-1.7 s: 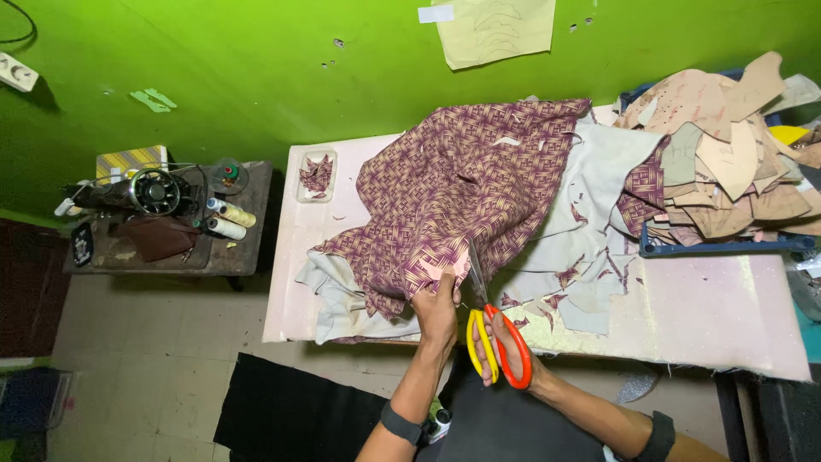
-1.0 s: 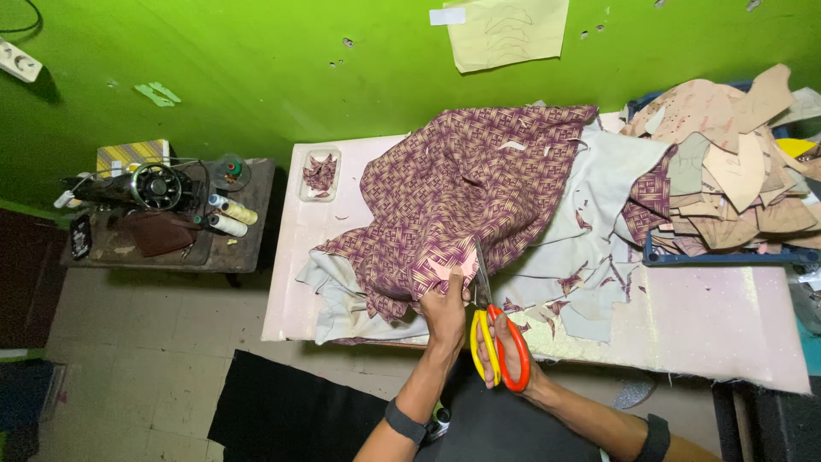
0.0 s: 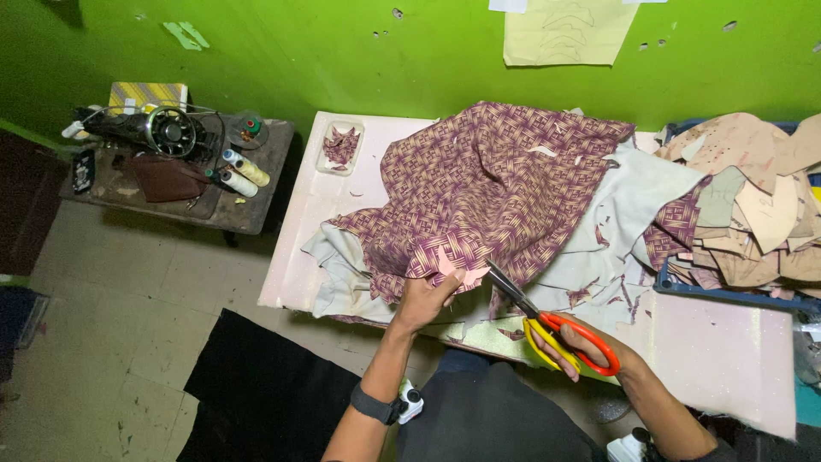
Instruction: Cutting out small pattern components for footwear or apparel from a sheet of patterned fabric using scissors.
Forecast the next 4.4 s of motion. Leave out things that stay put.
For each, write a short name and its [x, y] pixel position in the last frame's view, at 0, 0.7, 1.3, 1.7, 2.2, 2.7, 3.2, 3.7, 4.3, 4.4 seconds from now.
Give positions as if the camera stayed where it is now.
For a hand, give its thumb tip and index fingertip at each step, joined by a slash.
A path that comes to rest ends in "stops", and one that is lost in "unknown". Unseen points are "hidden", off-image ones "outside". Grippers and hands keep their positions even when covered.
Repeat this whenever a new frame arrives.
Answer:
large scissors with red and yellow handles: [539, 321] [540, 301] [546, 295] [541, 293] [539, 294] [539, 299] [540, 309] [535, 315] stops
small pink pattern template with fabric piece: [460, 272] [458, 272] [462, 271] [467, 270] [473, 270] [481, 276] [494, 283] [503, 280] [511, 279] [512, 280]
left hand: [460, 273]/[460, 276] [460, 275]/[460, 264] [464, 280]/[461, 267] [468, 278]/[465, 263] [473, 280]/[471, 264] [484, 284]/[482, 269] [495, 288]/[491, 273] [506, 285]/[503, 271] [512, 284]/[511, 273] [514, 283]/[513, 275]
right hand: [568, 324]/[539, 346] [578, 309]/[557, 326] [569, 307]/[554, 313] [579, 304]/[559, 311] [581, 313]/[545, 312] [582, 326]/[547, 317] [570, 335]/[543, 325] [565, 338]/[533, 333] [560, 338]/[520, 330] [559, 340]/[521, 330]

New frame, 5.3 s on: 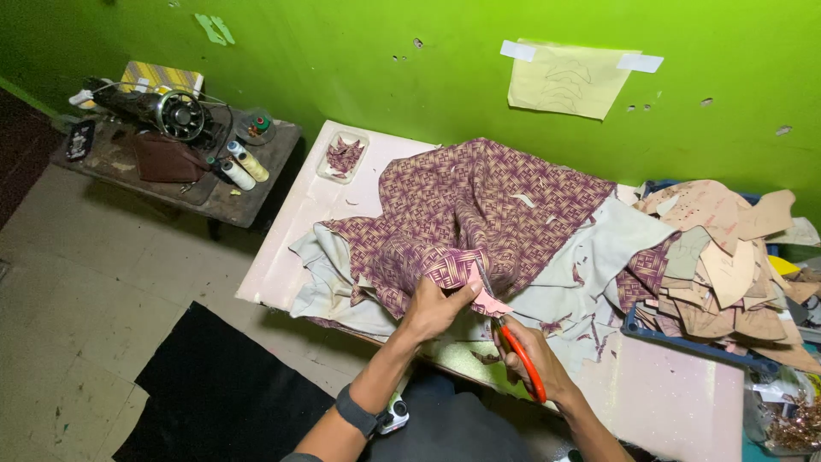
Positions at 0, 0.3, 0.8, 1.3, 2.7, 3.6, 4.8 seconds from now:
large scissors with red and yellow handles: [504, 330] [501, 328] [493, 333] [503, 332] [508, 326] [473, 292] [479, 291]
purple patterned fabric sheet: [470, 225] [471, 222] [472, 222] [470, 226] [459, 211] [448, 197] [448, 193]
small pink pattern template with fabric piece: [484, 296] [484, 294] [487, 291] [479, 303] [424, 294] [404, 261] [413, 262]
left hand: [477, 284]/[476, 287] [478, 288]/[478, 279] [480, 288]/[479, 273] [474, 295]/[473, 271] [424, 295]/[451, 287] [403, 260]/[427, 256] [412, 259]/[441, 255]
right hand: [514, 358]/[500, 344] [520, 354]/[493, 349] [518, 356]/[480, 354] [530, 347]/[496, 355] [505, 350]/[534, 342] [484, 318]/[492, 306] [478, 305]/[475, 307]

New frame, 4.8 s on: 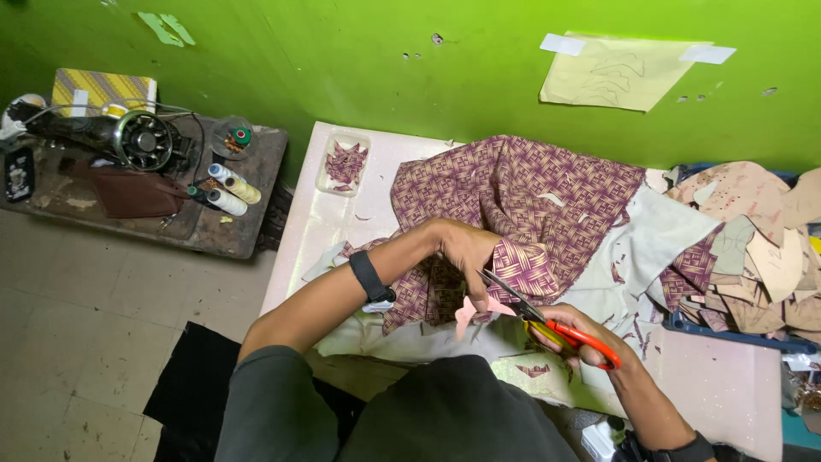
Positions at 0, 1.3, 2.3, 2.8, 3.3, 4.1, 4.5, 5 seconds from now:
large scissors with red and yellow handles: [545, 322] [738, 273] [748, 276] [752, 273] [783, 283] [769, 291] [774, 290] [760, 284]
small pink pattern template with fabric piece: [477, 309] [641, 299] [654, 313] [654, 317] [663, 316] [655, 319] [656, 310] [652, 313]
left hand: [478, 308]/[506, 295] [611, 283]/[621, 268] [644, 319]/[640, 284] [647, 325]/[650, 292] [650, 320]/[637, 294] [636, 307]/[625, 296] [631, 296]/[619, 296] [639, 309]/[628, 294]
right hand: [547, 340]/[542, 339] [680, 303]/[700, 295] [690, 308]/[714, 298] [687, 309]/[713, 295] [702, 306]/[728, 298] [693, 318]/[716, 306] [696, 310]/[722, 301] [685, 311]/[712, 300]

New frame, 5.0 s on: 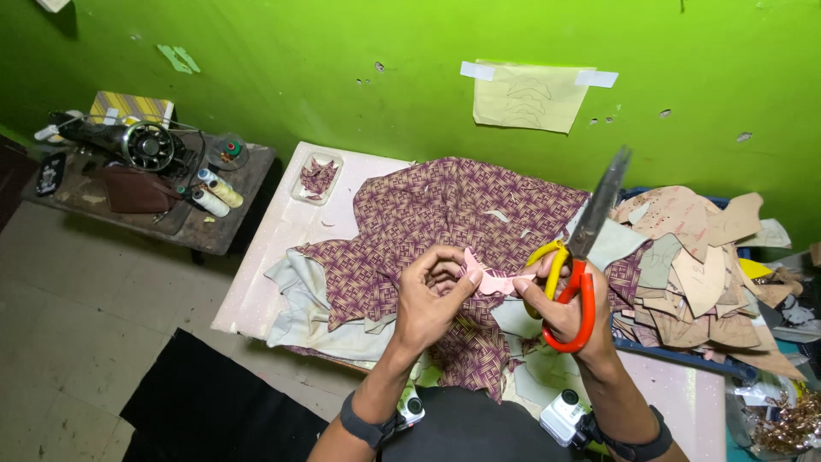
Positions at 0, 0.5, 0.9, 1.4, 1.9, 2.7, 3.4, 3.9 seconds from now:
large scissors with red and yellow handles: [576, 259] [552, 269] [570, 256] [554, 285] [527, 342] [521, 342] stops
small pink pattern template with fabric piece: [493, 281] [485, 274] [499, 254] [469, 255] [461, 254] [472, 261] stops
left hand: [477, 275]/[471, 262] [470, 269]/[465, 250] [496, 287]/[498, 274] [470, 268]/[468, 257] [459, 269]/[457, 258] [468, 279]/[459, 258] stops
right hand: [522, 283]/[544, 274] [505, 296]/[523, 287] [518, 278]/[535, 274] [523, 316]/[535, 306] [542, 374]/[517, 352] [535, 378]/[515, 359] [537, 380]/[524, 362] [528, 377]/[522, 354]

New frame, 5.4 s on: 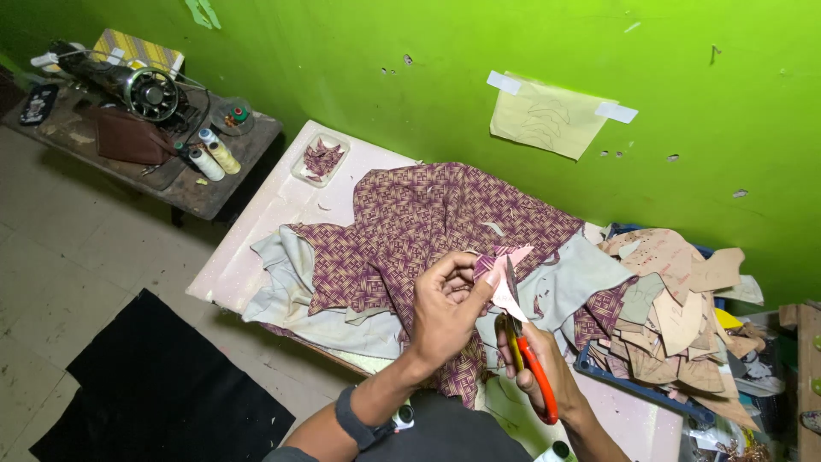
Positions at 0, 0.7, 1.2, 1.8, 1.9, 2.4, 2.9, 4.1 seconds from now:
large scissors with red and yellow handles: [520, 338] [516, 333] [571, 292] [563, 297] [565, 299] [575, 297] [536, 354] [529, 347]
small pink pattern template with fabric piece: [500, 273] [490, 273] [502, 277] [498, 294] [500, 295] [500, 291] [475, 286] [495, 296]
left hand: [493, 278]/[491, 270] [479, 274]/[473, 269] [491, 284]/[479, 280] [485, 289]/[487, 276] [488, 290]/[487, 280] [490, 288]/[485, 271] [471, 277]/[470, 260] [486, 291]/[466, 241]
right hand: [524, 375]/[501, 347] [515, 369]/[507, 339] [509, 302]/[532, 298] [511, 314]/[531, 306] [512, 313]/[531, 306] [522, 315]/[541, 302] [558, 380]/[515, 356] [532, 383]/[526, 346]

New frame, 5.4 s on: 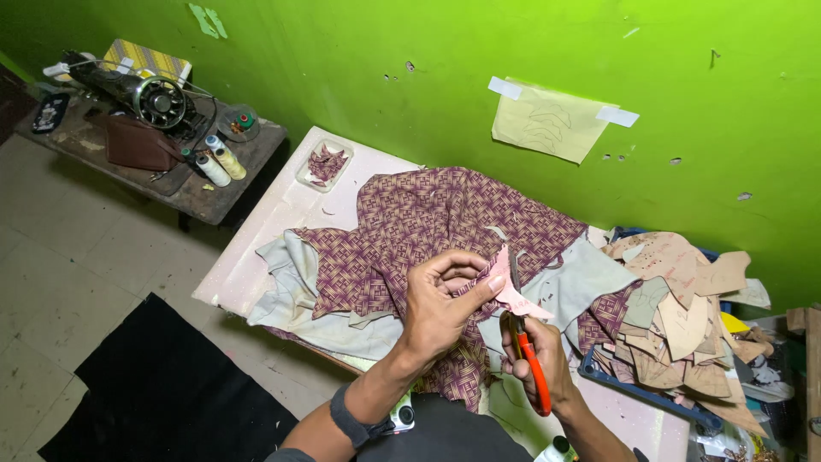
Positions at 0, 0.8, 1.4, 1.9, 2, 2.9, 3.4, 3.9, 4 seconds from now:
large scissors with red and yellow handles: [522, 334] [579, 299] [527, 312] [539, 302] [566, 297] [565, 308] [525, 339] stops
small pink pattern template with fabric piece: [508, 287] [497, 319] [470, 321] [484, 305] [494, 288] [484, 253] stops
left hand: [497, 282]/[492, 266] [494, 312]/[492, 296] [480, 330]/[484, 313] [491, 295]/[497, 264] [468, 266]/[463, 246] [497, 274]/[499, 260] [490, 268]/[491, 255] [495, 276]/[494, 263] [496, 277]/[494, 264]
right hand: [520, 371]/[506, 343] [548, 322]/[541, 305] [502, 333]/[507, 315] [504, 320]/[518, 310] [519, 311]/[535, 304] [524, 320]/[543, 312] [526, 368]/[501, 339] [522, 364]/[508, 346] [528, 367]/[509, 349]

